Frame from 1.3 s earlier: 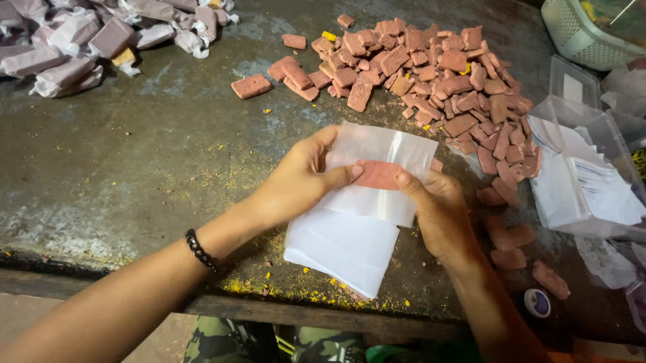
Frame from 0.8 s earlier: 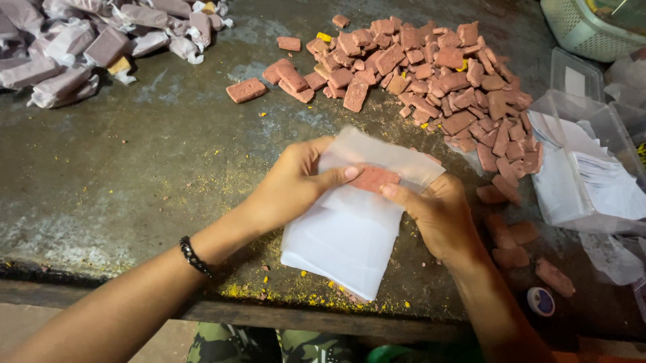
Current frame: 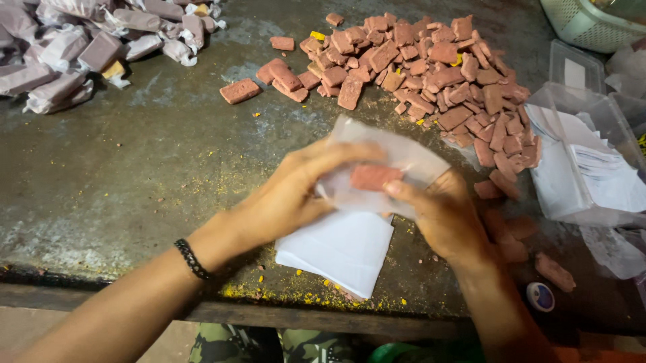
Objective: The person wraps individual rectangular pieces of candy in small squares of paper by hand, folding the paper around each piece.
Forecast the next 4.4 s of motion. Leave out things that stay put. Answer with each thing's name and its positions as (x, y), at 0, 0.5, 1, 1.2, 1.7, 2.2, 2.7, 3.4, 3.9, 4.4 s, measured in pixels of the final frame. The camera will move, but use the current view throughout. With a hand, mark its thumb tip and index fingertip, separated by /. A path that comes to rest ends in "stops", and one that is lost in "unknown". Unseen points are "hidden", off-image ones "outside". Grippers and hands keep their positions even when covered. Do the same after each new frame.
pink rectangular candy: (376, 177) (368, 181) (371, 181) (380, 179) (388, 203) hidden hidden hidden hidden hidden
translucent paper wrapper: (380, 169) (366, 171) (370, 180) (378, 179) (387, 203) hidden hidden hidden hidden hidden
pink rectangular candy: (421, 157) (421, 157) (421, 157) (421, 157) (421, 157) (422, 161) (356, 180) (363, 186) (374, 182) (366, 192)
translucent paper wrapper: hidden hidden hidden hidden (357, 175) (349, 188) (351, 169) (374, 181) (381, 174) (374, 192)
left hand: (359, 203)/(379, 157) (362, 184)/(345, 118) (359, 190)/(367, 169) (360, 196)/(372, 157) (372, 227)/(357, 221) (315, 175)/(304, 175) (355, 169)/(346, 157) (364, 180)/(361, 168) (367, 192)/(360, 189) (358, 184)/(359, 169)
right hand: (387, 188)/(379, 157) (378, 196)/(395, 136) (393, 187)/(392, 186) (406, 172)/(407, 170) (394, 184)/(402, 183) (424, 164)/(432, 148) (373, 185)/(376, 166) (365, 188)/(374, 175) (379, 189)/(370, 169) (382, 209)/(380, 182)

